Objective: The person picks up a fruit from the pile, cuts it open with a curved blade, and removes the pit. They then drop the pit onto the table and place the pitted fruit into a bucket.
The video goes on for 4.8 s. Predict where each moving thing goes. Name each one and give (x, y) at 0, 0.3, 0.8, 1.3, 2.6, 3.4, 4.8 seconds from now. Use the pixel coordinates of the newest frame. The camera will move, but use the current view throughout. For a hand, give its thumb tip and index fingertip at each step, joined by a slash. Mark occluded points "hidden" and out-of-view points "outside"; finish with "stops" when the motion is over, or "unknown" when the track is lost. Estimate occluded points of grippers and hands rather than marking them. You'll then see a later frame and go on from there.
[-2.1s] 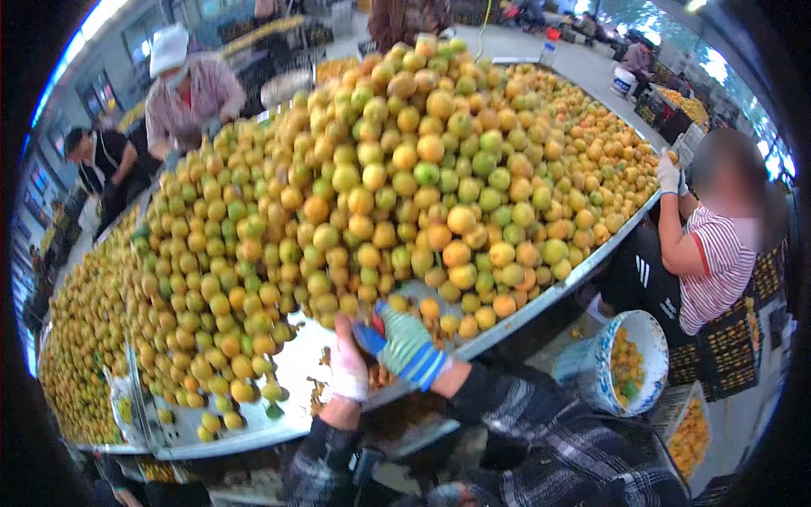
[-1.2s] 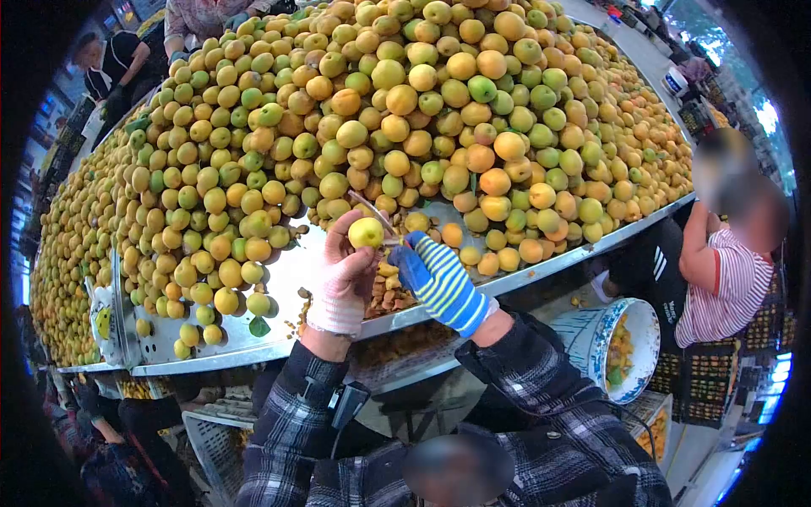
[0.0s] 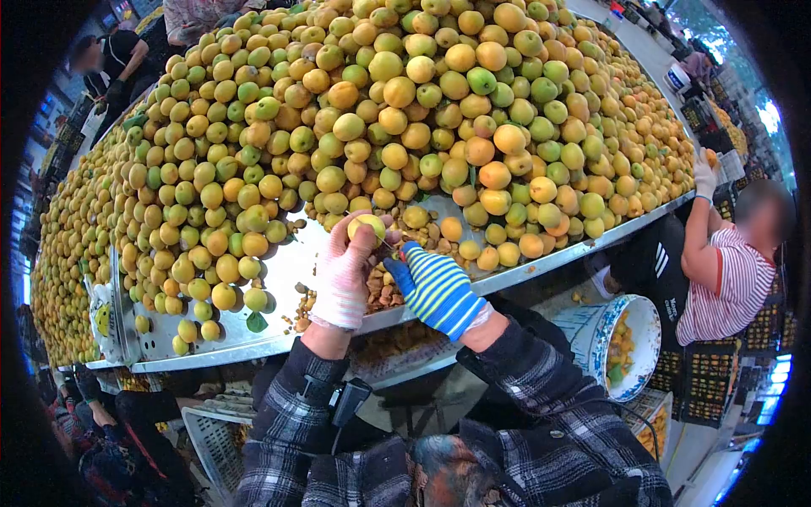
curved pitting knife with red handle: (394, 251) (385, 250) (397, 246) (389, 246) (416, 212) (385, 238) (492, 187)
yellow-green apricot: (366, 231) (361, 235) (370, 228) (369, 228) hidden hidden (395, 256)
left hand: (361, 224)/(374, 215) (370, 228)/(365, 216) (381, 228)/(366, 203) (383, 228)/(352, 194) (388, 231)/(398, 222) (363, 224)/(400, 232) (379, 227)/(401, 232)
right hand: (391, 264)/(404, 258) (384, 267)/(388, 259) (388, 274)/(396, 262) (390, 278)/(387, 267) (402, 228)/(415, 229) (371, 254)/(397, 245) (465, 176)/(461, 207)

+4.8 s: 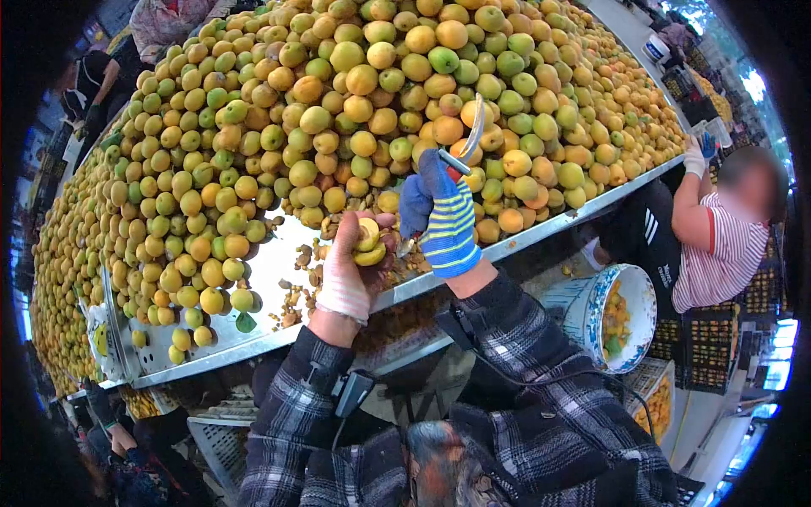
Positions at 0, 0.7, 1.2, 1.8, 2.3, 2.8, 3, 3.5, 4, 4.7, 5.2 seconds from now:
curved pitting knife with red handle: (456, 162) (472, 167) (464, 172) (491, 165) (480, 164) (465, 171) (475, 148) (388, 220) (438, 178) (446, 159) (389, 203)
yellow-green apricot: (367, 242) (397, 250) (396, 249) (404, 250) (410, 258) (400, 260) (381, 241) (374, 270) hidden hidden hidden
yellow-orange apricot: (389, 202) (389, 202) (389, 202) (389, 202) (389, 202) (389, 202) (389, 202) (389, 202) (389, 202) (390, 203) (364, 221)
left hand: (348, 214)/(372, 217) (371, 220)/(398, 224) (367, 222)/(394, 220) (373, 225)/(395, 220) (389, 219)/(409, 226) (373, 219)/(397, 225) (354, 207)/(382, 218) (369, 240)/(389, 252) (442, 343)/(426, 324) (389, 216)/(389, 192) (343, 200)/(369, 206)
right hand: (427, 154)/(427, 186) (437, 151)/(437, 179) (452, 151)/(447, 193) (471, 144)/(461, 192) (447, 153)/(442, 185) (447, 150)/(448, 197) (438, 144)/(436, 178) (371, 238)/(378, 213) (426, 192)/(445, 181) (434, 167)/(454, 165) (389, 209)/(392, 221)

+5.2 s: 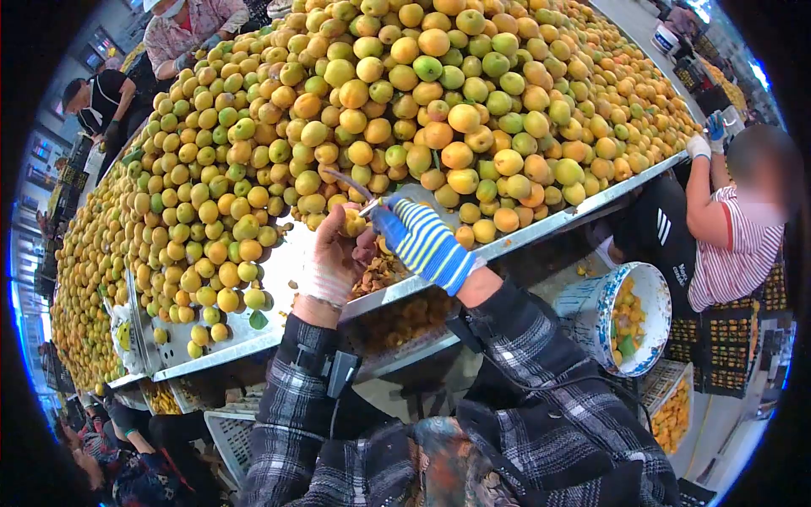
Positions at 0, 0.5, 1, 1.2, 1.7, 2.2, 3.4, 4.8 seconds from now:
curved pitting knife with red handle: (375, 207) (365, 215) (354, 219) (350, 220) (363, 228) (367, 220) (359, 226) (348, 231)
yellow-orange apricot: (354, 223) (342, 224) (337, 225) (328, 215) (332, 217) (344, 208) (327, 213) (320, 220)
left hand: (333, 205)/(359, 209) (322, 209)/(352, 210) (320, 212)/(340, 208) (302, 205)/(337, 195) (308, 203)/(335, 192) (316, 205)/(353, 197) (315, 209)/(327, 196) (327, 210)/(323, 198)
right hand: (374, 211)/(381, 223) (359, 226)/(372, 228) (354, 223)/(357, 246) (355, 217)/(357, 250) (358, 240)/(371, 240) (361, 235)/(379, 232) (349, 243)/(367, 235) (347, 247)/(355, 251)

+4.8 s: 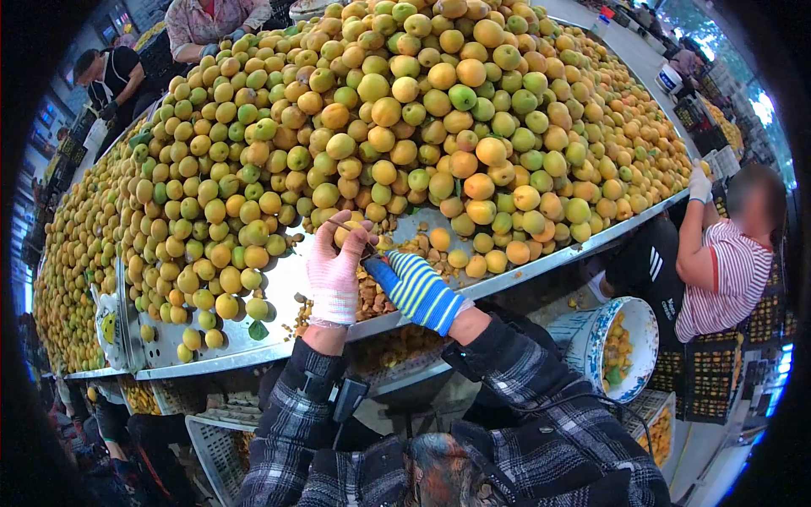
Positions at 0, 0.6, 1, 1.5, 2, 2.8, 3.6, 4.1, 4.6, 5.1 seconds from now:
curved pitting knife with red handle: (371, 251) (454, 191) (499, 178) (506, 176) (503, 178) (494, 192) (468, 196) (474, 193) (465, 181) (414, 177)
yellow-orange apricot: (348, 237) (344, 250) hidden hidden hidden (424, 281) (402, 271) (407, 267) (401, 280) (380, 283)
left hand: (358, 229)/(350, 215) (350, 244)/(350, 223) (406, 279)/(416, 270) (454, 349)/(463, 336) (457, 278)/(451, 263) (402, 244)/(428, 258) (372, 236)/(401, 255) (412, 264)/(415, 250) (394, 255)/(411, 264) (368, 260)/(389, 267)
right hand: (371, 267)/(376, 272) (441, 200)/(445, 207) (484, 184)/(493, 196) (496, 183)/(502, 194) (491, 185)/(497, 192) (469, 190)/(458, 206) (447, 184)/(438, 217) (460, 174)/(454, 214) (444, 180)/(447, 202) (393, 182)/(414, 180)

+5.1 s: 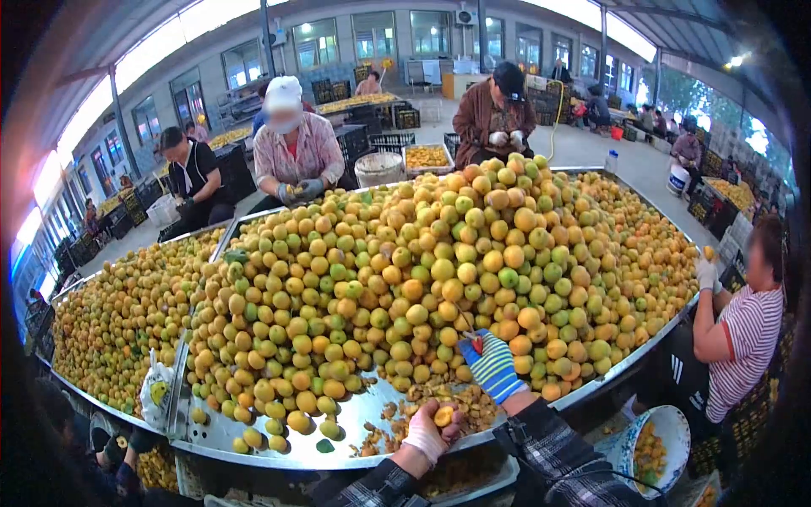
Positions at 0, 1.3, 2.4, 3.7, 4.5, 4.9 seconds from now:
curved pitting knife with red handle: (474, 340) (445, 377) (463, 377) (451, 383) stops
yellow-green apricot: hidden (427, 379) (444, 383) (435, 380) stops
left hand: (435, 399)/(451, 405) (411, 378)/(433, 384) (444, 382)/(446, 368) (433, 377)/(434, 367) (434, 372)/(435, 355) (425, 370)/(444, 362)
right hand: (459, 343)/(473, 342) (428, 390)/(438, 363) (459, 382)/(466, 382) (460, 374)/(452, 399) (454, 397)/(462, 393) (451, 397)/(461, 393)

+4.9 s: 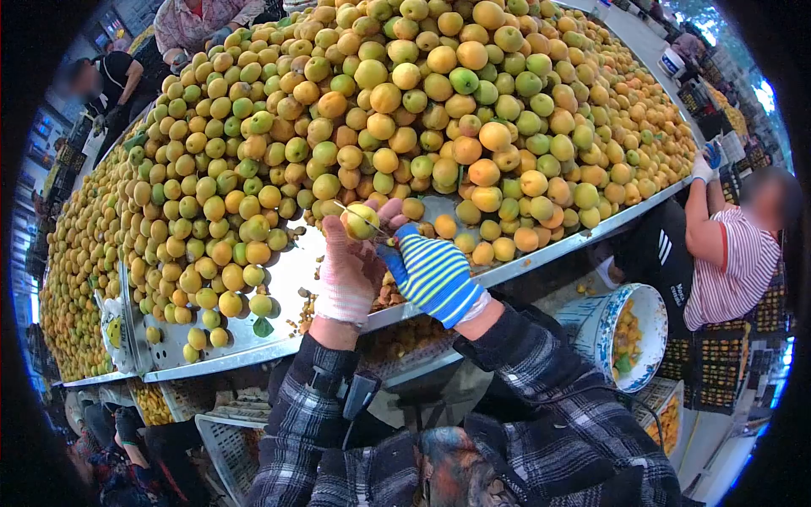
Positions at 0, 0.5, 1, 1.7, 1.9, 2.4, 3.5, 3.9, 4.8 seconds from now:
curved pitting knife with red handle: (389, 237) (384, 244) (384, 240) (381, 241) (381, 241) (391, 234) (412, 223) (378, 236) (393, 235)
yellow-green apricot: (360, 222) (356, 231) (356, 224) (353, 224) (352, 224) (360, 219) (389, 231) (364, 248) (375, 243)
left hand: (339, 217)/(373, 200) (371, 236)/(352, 194) (349, 220)/(368, 205) (357, 223)/(361, 206) (363, 226)/(356, 205) (378, 226)/(346, 193) (365, 233)/(382, 223) (347, 234)/(360, 238) (399, 260)/(387, 233)
right hand: (387, 251)/(403, 243) (380, 258)/(396, 250) (385, 255)/(398, 246) (376, 254)/(391, 243) (374, 258)/(378, 246) (383, 248)/(396, 239) (392, 239)/(404, 231) (367, 251)/(379, 230) (379, 233)/(368, 246)

